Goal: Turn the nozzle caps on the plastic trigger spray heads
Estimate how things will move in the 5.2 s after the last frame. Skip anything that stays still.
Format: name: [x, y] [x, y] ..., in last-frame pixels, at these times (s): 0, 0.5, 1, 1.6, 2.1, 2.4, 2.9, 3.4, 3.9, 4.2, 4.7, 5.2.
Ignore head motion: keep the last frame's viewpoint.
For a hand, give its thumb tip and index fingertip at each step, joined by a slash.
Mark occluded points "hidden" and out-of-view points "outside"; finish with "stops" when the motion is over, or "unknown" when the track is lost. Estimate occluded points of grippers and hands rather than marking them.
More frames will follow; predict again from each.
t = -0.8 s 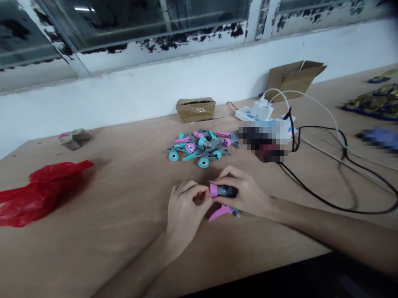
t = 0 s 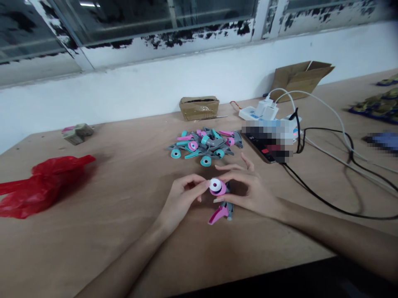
pink and grey trigger spray head: [223, 199] [223, 201] [224, 206] [226, 202] [226, 196] [217, 194] [181, 171] stops
teal and grey trigger spray head: [206, 157] [206, 157] [206, 157] [206, 157] [206, 157] [206, 157] [206, 157] [206, 157] [221, 184] [221, 190] stops
left hand: [209, 183]/[209, 191] [213, 192]/[215, 189] [213, 199]/[215, 196] [216, 197]/[219, 199] [222, 195]/[217, 191] [209, 186]/[202, 177] [176, 167]/[175, 164] [202, 160]/[199, 165] [215, 189]/[217, 193] [221, 196]/[219, 197] [222, 198]/[218, 199] [220, 193]/[217, 199]
right hand: [217, 202]/[216, 184] [218, 204]/[216, 187] [216, 209]/[214, 190] [220, 203]/[216, 187] [219, 198]/[216, 185] [216, 202]/[213, 179] [221, 178]/[219, 168] [221, 175]/[221, 166] [220, 198]/[214, 182] [220, 201]/[210, 187] [220, 202]/[209, 188] [218, 204]/[207, 183]

